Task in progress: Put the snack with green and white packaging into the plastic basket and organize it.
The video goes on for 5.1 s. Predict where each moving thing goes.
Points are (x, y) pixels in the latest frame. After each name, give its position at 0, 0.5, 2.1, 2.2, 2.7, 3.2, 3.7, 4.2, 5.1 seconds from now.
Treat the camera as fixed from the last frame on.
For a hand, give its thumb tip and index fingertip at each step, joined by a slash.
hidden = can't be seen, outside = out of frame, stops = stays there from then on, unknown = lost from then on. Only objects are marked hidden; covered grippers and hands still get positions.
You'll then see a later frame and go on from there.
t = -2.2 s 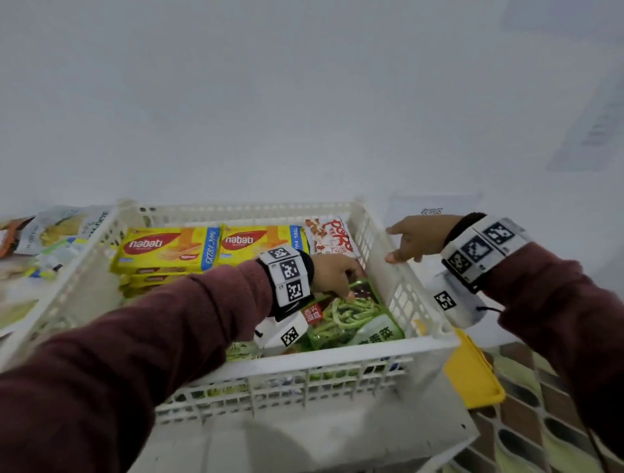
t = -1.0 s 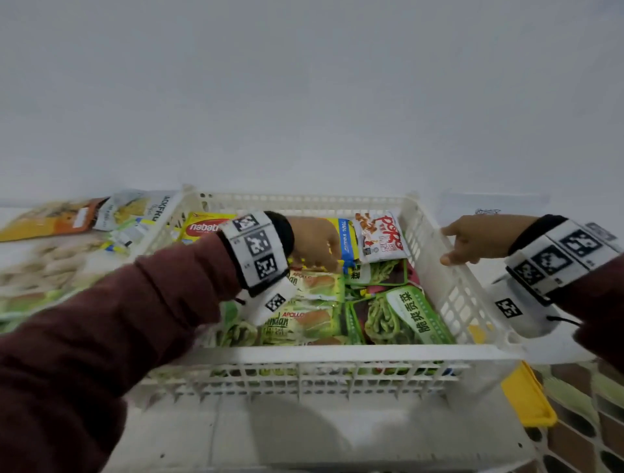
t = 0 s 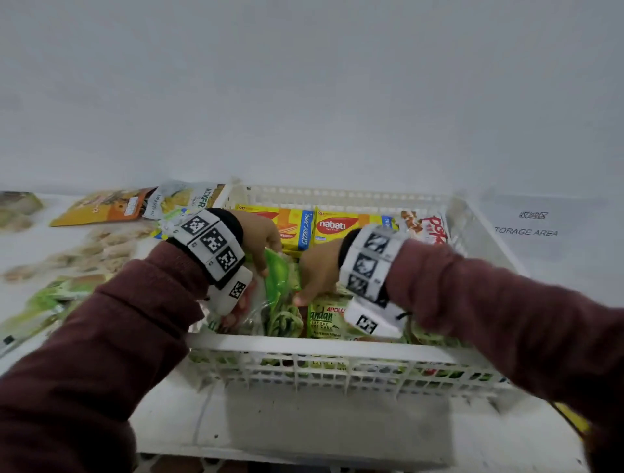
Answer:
green and white vegetable snack pouch: (286, 318) (312, 293) (430, 315) (441, 318) stops
green corn pouch with red hearts: (261, 295) (257, 272) (351, 260) (354, 255) (358, 246) (364, 248) (360, 247) (352, 242) (363, 246)
white and red Pops packet: (424, 227) hidden (414, 266) (428, 268) (442, 246) (449, 277) (435, 272) stops
white and red Pops packet: hidden hidden (410, 231) (410, 231) (410, 231) (410, 231) (421, 243) (428, 218) (416, 256)
left hand: (270, 272)/(278, 253) (258, 230)/(263, 224) (357, 230)/(362, 222) (358, 225)/(363, 217) (357, 212)/(360, 211) (362, 213)/(365, 211) (358, 213)/(360, 213) (355, 205)/(358, 207) (362, 207)/(366, 206)
right hand: (292, 301)/(311, 299) (325, 259)/(320, 243) (436, 286)/(444, 272) (432, 264)/(433, 241) (448, 211)/(443, 217) (441, 245)/(434, 250) (416, 234)/(429, 212) (438, 193)/(423, 196) (414, 254)/(400, 233)

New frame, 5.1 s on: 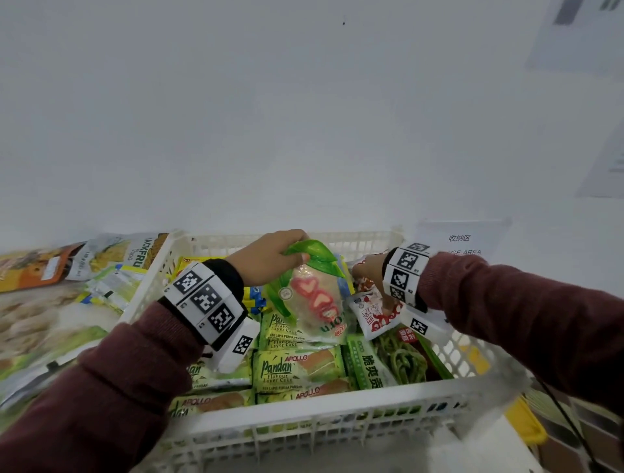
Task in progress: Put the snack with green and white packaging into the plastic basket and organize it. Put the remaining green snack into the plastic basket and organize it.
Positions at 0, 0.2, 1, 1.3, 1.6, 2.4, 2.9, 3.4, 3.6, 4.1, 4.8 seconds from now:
green corn pouch with red hearts: (314, 293) (320, 286) (410, 350) (415, 344) (396, 340) stops
white and red Pops packet: (367, 291) (370, 290) (370, 269) stops
bunch of green Pandan cake packets: (44, 366) (44, 366) (44, 366) (44, 366) (44, 366) (44, 366) outside outside outside outside (8, 389)
left hand: (309, 252)/(314, 251) (317, 242)/(320, 244) (415, 335)/(410, 307) (419, 361)/(418, 309) (368, 274)/(358, 247) outside outside outside outside outside outside/(11, 354)
right hand: (364, 290)/(349, 270) (371, 290)/(355, 266) (440, 293)/(415, 260) (437, 291)/(414, 259) (354, 248)/(342, 230) outside (29, 379)/(44, 353) outside/(7, 351) outside/(30, 386) (52, 340)/(71, 293) (87, 366)/(106, 318)

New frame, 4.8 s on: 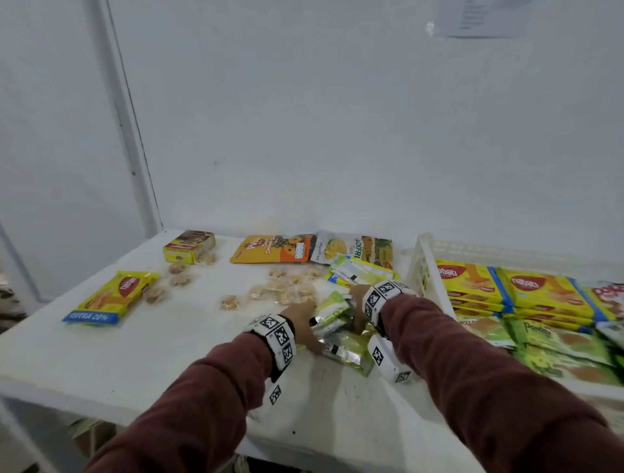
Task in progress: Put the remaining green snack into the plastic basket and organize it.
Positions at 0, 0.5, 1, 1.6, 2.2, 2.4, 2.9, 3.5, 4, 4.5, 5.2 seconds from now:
bunch of green Pandan cake packets: (341, 330) (339, 241) (533, 211) (514, 274) (514, 278) hidden hidden hidden hidden hidden hidden
green Pandan cake packet: hidden hidden hidden hidden hidden (498, 240) (539, 220) (525, 315) (509, 352) (496, 329) (505, 331)
green Pandan cake packet: hidden hidden hidden hidden hidden outside outside outside outside (616, 328) (598, 332)
left hand: (320, 346)/(310, 307) (313, 258)/(301, 241) (515, 222)/(507, 198) (500, 287)/(470, 252) (500, 257)/(485, 248) (496, 236)/(493, 223) (548, 203)/(530, 212) (503, 289)/(512, 275) (505, 344)/(479, 313) (489, 340)/(475, 305) (487, 317)/(481, 315)
right hand: (353, 329)/(352, 296) (386, 240)/(386, 208) (578, 235)/(577, 207) (554, 295)/(550, 257) (556, 278)/(542, 250) (576, 259)/(554, 228) outside (623, 313)/outside (597, 340)/(596, 327) (564, 335)/(546, 317) (559, 334)/(541, 325)

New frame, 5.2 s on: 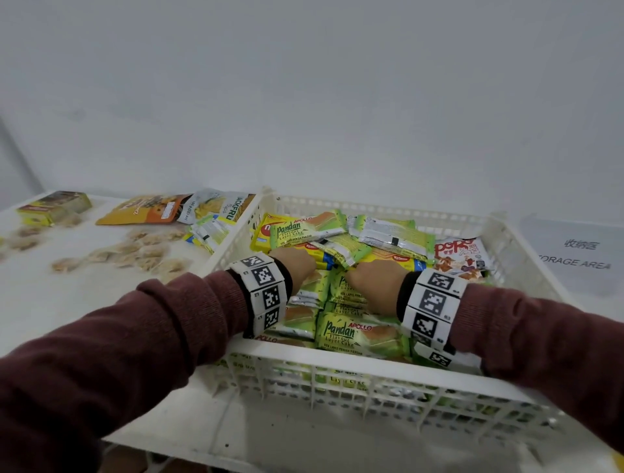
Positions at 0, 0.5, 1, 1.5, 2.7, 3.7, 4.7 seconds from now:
green Pandan cake packet: (310, 290) (311, 290) (299, 271) stops
green Pandan cake packet: (308, 229) (308, 229) (308, 229) (320, 220) (299, 306) (295, 312) (298, 311)
green Pandan cake packet: (395, 238) (395, 238) (395, 238) (355, 224) (361, 306) (353, 317) (344, 314)
green Pandan cake packet: (341, 250) (341, 250) (341, 250) (341, 250) (341, 250) (341, 250) (311, 227)
green Pandan cake packet: hidden hidden hidden hidden (374, 229) (374, 229) (359, 231)
left hand: (292, 276)/(297, 274) (293, 316)/(317, 274) (310, 241)/(301, 241) (315, 239)/(316, 211) (294, 319)/(302, 290) (297, 316)/(302, 306) (332, 243)/(348, 226)
right hand: (364, 292)/(356, 283) (361, 311)/(345, 281) (367, 260)/(358, 248) (355, 240)/(354, 220) (402, 309)/(379, 284) (359, 340)/(329, 317) (364, 234)/(341, 214)

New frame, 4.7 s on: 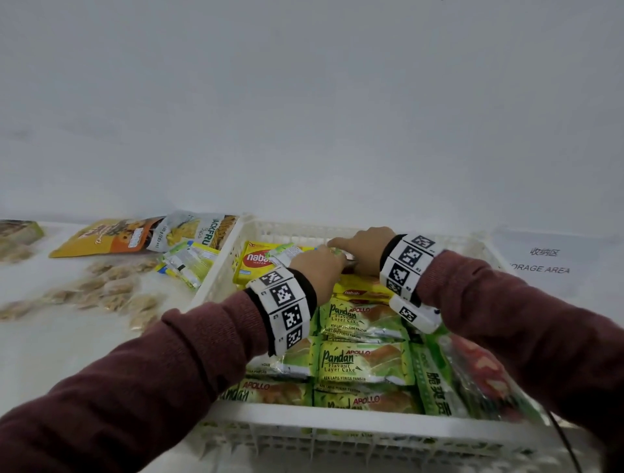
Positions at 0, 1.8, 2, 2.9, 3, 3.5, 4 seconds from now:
green Pandan cake packet: (297, 257) hidden (281, 390) (282, 383) (286, 386) (282, 390) (282, 390)
green Pandan cake packet: (346, 257) (367, 387) (365, 394) stops
right hand: (351, 260)/(327, 240) (379, 375)/(377, 362) (386, 384)/(384, 377) (369, 394)/(343, 374) (372, 396)/(340, 374) (355, 365)/(323, 321) (355, 384)/(321, 315)

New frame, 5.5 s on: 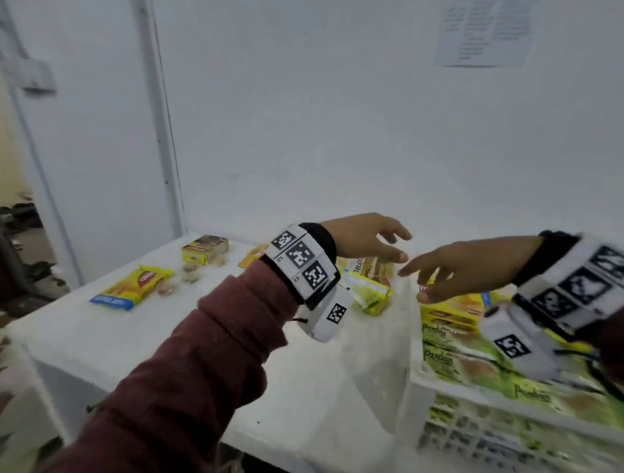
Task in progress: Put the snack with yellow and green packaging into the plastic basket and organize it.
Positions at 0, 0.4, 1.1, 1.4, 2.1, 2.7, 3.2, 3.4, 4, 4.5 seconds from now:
yellow Nabati wafer pack: (133, 287) (133, 287) (147, 278) (149, 284) (198, 236) (203, 240) (202, 218) (197, 202) (234, 196) (373, 251)
yellow wafer pack and green packet bunch: (368, 291) (368, 291) (349, 289) (344, 285) (323, 267) (292, 283) (290, 270) (308, 256) (379, 226) (548, 295)
small yellow and brown box: (205, 250) (205, 250) (205, 250) (205, 250) (205, 250) (206, 225) (206, 203) (203, 182) (243, 165) (376, 206)
left hand: (400, 255)/(404, 235) (239, 280)/(239, 269) (164, 277)/(149, 265) (157, 287)/(132, 281) (203, 228)/(195, 235) (215, 236)/(208, 244) (215, 212)/(213, 213) (215, 194)/(211, 201) (267, 182)/(269, 191) (412, 226)/(407, 238)
right hand: (406, 296)/(387, 276) (297, 270)/(301, 254) (334, 287)/(363, 268) (336, 292)/(361, 270) (307, 266)/(331, 249) (273, 275)/(298, 266) (277, 264)/(285, 259) (292, 250)/(309, 245) (363, 220)/(390, 195) (534, 289)/(571, 255)

